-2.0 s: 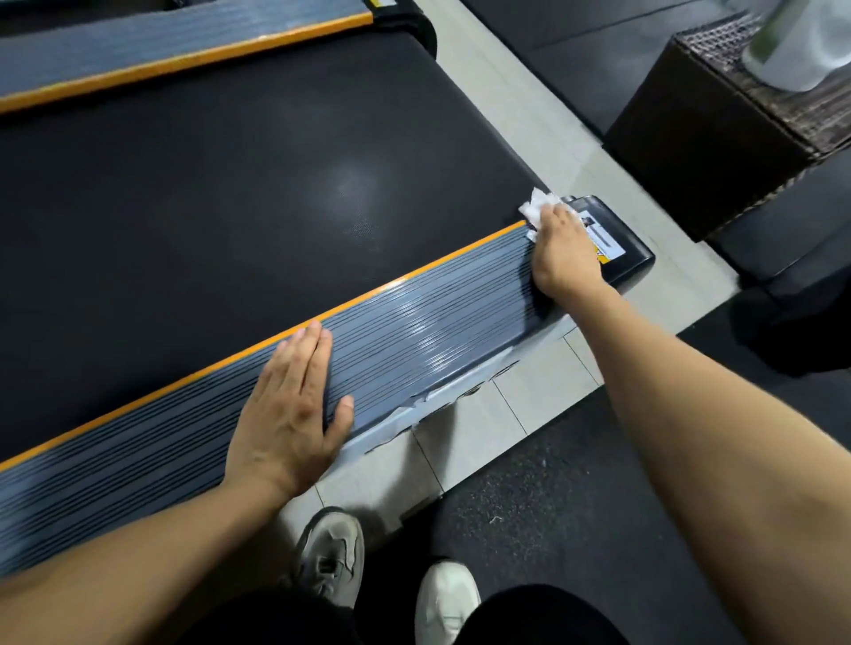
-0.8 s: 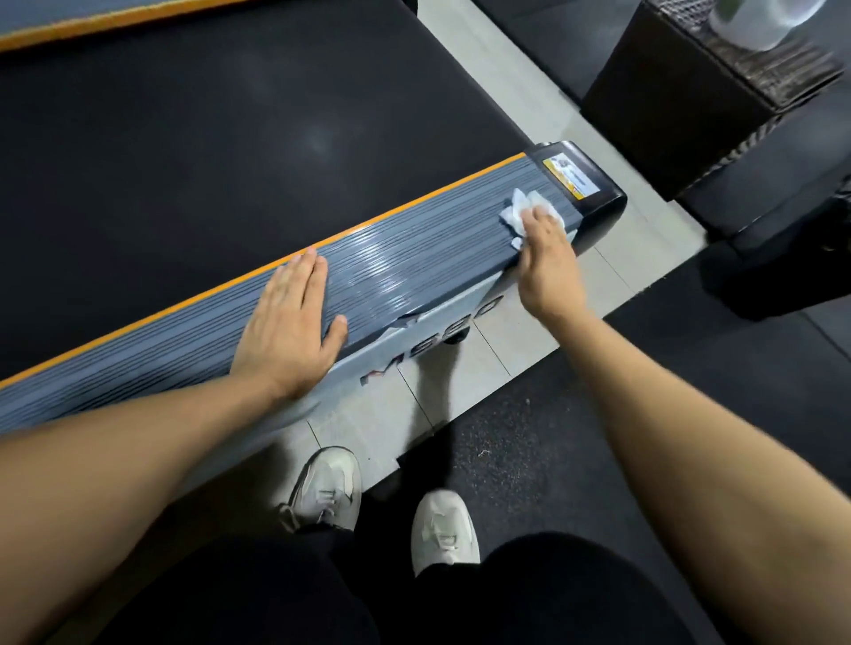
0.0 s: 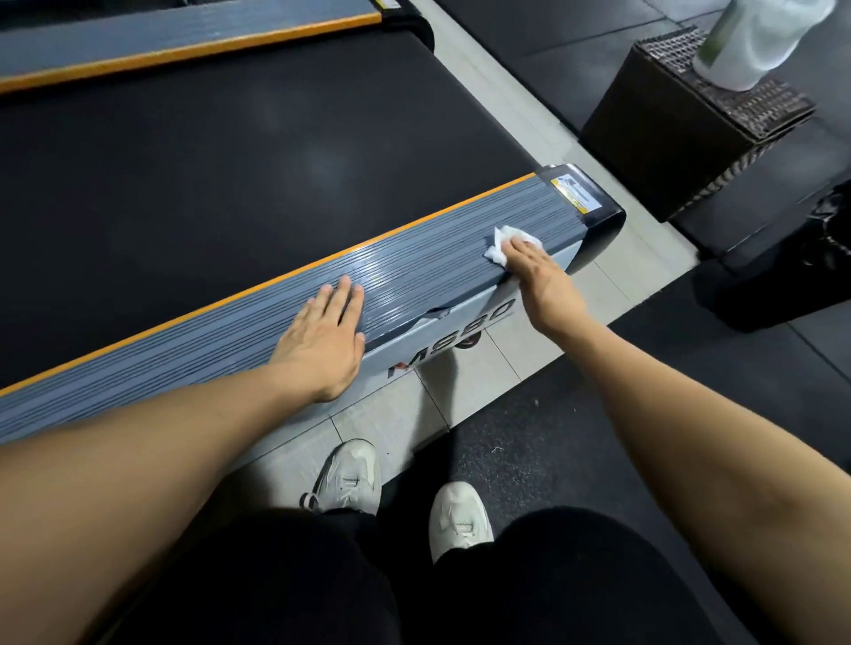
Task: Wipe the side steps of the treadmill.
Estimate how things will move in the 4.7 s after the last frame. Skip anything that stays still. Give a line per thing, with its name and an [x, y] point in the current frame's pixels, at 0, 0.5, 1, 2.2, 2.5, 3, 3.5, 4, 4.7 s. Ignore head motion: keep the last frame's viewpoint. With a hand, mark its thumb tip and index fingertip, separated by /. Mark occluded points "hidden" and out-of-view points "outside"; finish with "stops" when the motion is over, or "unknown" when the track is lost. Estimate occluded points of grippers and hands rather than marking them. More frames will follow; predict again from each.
white cleaning wipe: [511, 245] [510, 244] [569, 198] [527, 167] [557, 162] [564, 159] [578, 172] [585, 199] [595, 173]
left hand: [359, 326]/[353, 279] [385, 324]/[381, 273] [528, 220]/[530, 202] [540, 219]/[545, 199] [538, 220]/[544, 200] [535, 223]/[541, 202] [542, 216]/[544, 202] [554, 210]/[556, 198] [589, 202]/[586, 202]
right hand: [522, 272]/[502, 245] [526, 279]/[506, 240] [591, 217]/[576, 192] [550, 172]/[535, 175] [575, 167]/[563, 168] [575, 189]/[552, 172] [584, 199]/[567, 184] [594, 218]/[575, 212] [611, 193]/[588, 178]

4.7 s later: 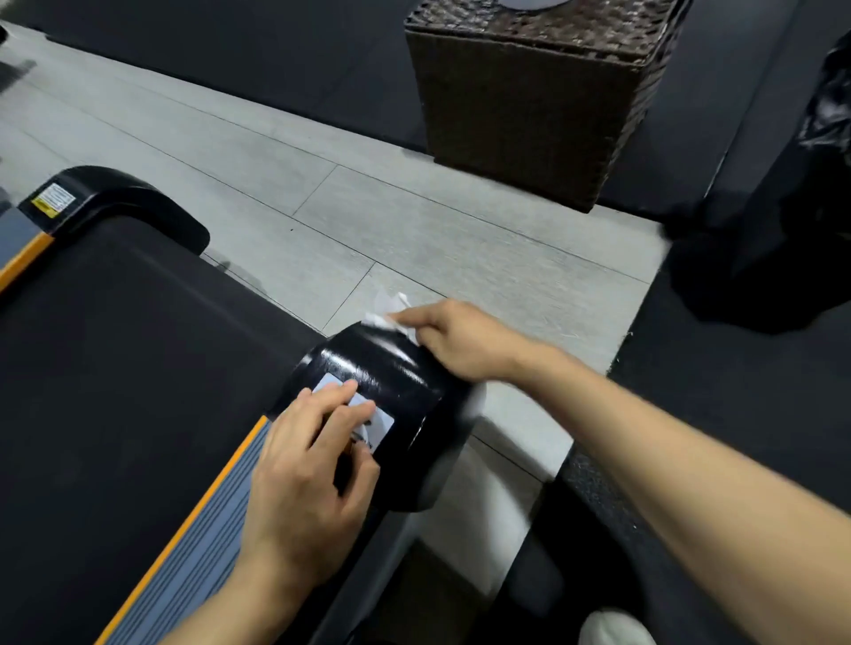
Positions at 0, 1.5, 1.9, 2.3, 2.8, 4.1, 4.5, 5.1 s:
white cleaning wipe: [390, 314] [475, 361] [420, 339] [411, 362] [472, 358] [468, 432] [421, 418] [396, 407]
left hand: [358, 443]/[371, 414] [392, 374]/[393, 351] [395, 376]/[393, 355] [393, 377]/[387, 352] [394, 376]/[383, 346] [353, 455]/[361, 397] [355, 451]/[362, 392] [346, 455]/[345, 411]
right hand: [430, 331]/[386, 323] [482, 369]/[456, 358] [446, 345]/[414, 331] [426, 368]/[396, 349] [474, 356]/[452, 365] [464, 437]/[477, 412] [421, 448]/[447, 390] [397, 454]/[407, 391]

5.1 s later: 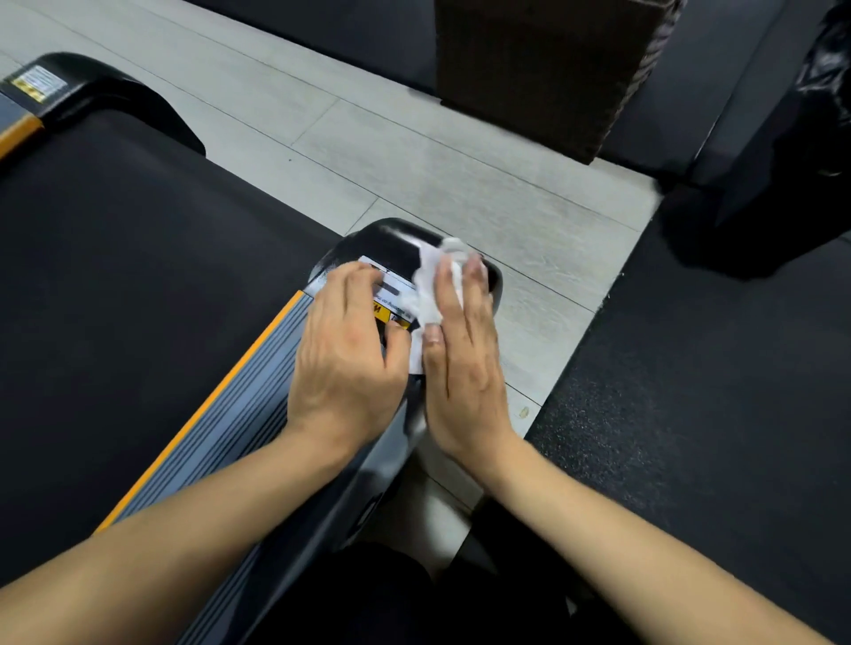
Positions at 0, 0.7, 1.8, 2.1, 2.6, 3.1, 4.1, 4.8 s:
white cleaning wipe: [436, 282] [448, 229] [409, 275] [460, 202] hidden hidden hidden hidden
left hand: [388, 321]/[386, 284] [372, 322]/[381, 296] [374, 326]/[380, 307] [381, 317]/[378, 316] unknown
right hand: [437, 322]/[445, 271] [433, 230]/[454, 269] [432, 280]/[401, 276] [505, 200]/[480, 193] unknown

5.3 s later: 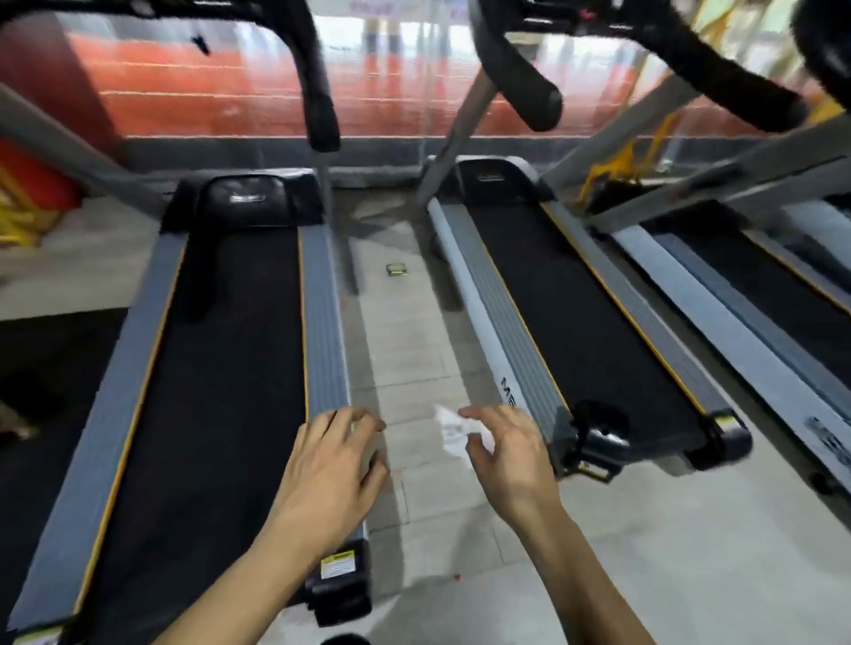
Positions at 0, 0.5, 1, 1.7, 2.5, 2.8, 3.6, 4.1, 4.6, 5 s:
white cleaning wipe: [459, 432] [423, 301] [383, 247] [320, 327] [325, 305] [318, 288] [306, 242] [303, 231] [304, 232] [304, 253]
left hand: [376, 456]/[380, 436] [380, 326]/[374, 322] [367, 265]/[357, 263] [322, 344]/[311, 350] [328, 326]/[319, 328] [321, 298]/[314, 302] [321, 267]/[310, 262] stops
right hand: [477, 437]/[462, 415] [439, 303]/[421, 291] [392, 243]/[379, 240] [321, 319]/[311, 323] [326, 301]/[320, 302] [319, 283]/[313, 284] [310, 239]/[302, 237] [308, 232]/[303, 229] [311, 233]/[302, 232] [314, 251]/[303, 252]

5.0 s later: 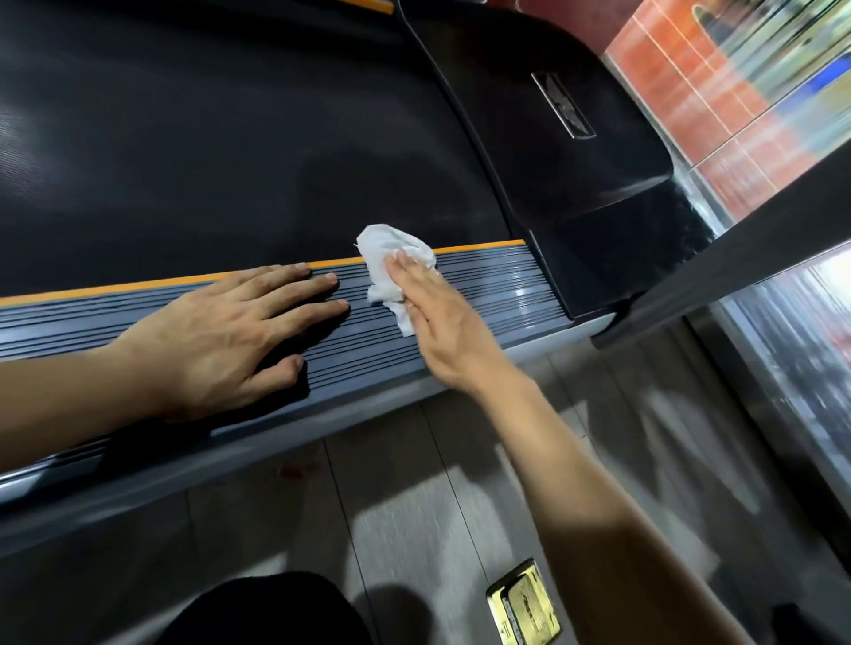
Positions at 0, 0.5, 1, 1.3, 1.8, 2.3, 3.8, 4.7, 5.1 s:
white cleaning wipe: [392, 266] [436, 265] [463, 247] [475, 277] [493, 287] [522, 259] [471, 260] [543, 290] [557, 305]
left hand: [307, 352]/[337, 299] [304, 354]/[338, 297] [302, 355]/[339, 296] [301, 354]/[339, 296] [301, 356]/[339, 298] [301, 355]/[339, 297] [243, 398]/[248, 314] stops
right hand: [419, 305]/[396, 263] [447, 303]/[436, 270] [462, 257]/[475, 239] [496, 295]/[483, 265] [500, 290]/[501, 283] [513, 275]/[499, 250] [459, 291]/[444, 276] [522, 307]/[529, 275] [538, 318]/[550, 291]

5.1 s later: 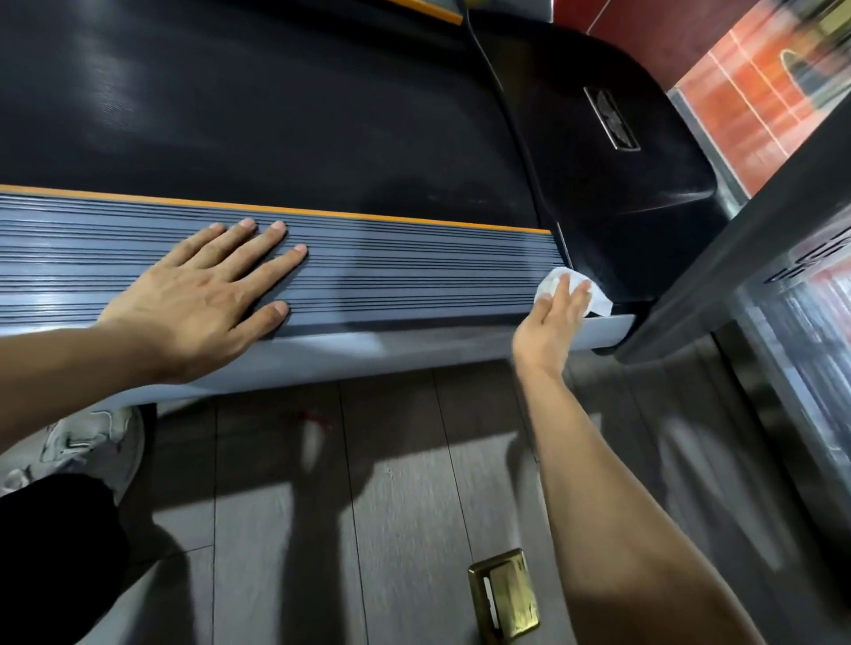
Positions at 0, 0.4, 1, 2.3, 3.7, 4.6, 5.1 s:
white cleaning wipe: [572, 290] [443, 275] [206, 206] [300, 246] [281, 239] [146, 194] [107, 233]
left hand: [282, 299]/[297, 240] [280, 299]/[296, 237] [70, 286]/[73, 213] [62, 283]/[66, 209] outside outside outside
right hand: [552, 298]/[567, 278] [406, 299]/[432, 263] [172, 249]/[185, 197] [292, 292]/[285, 249] [280, 293]/[261, 258] [130, 254]/[116, 209] [116, 302]/[68, 262]

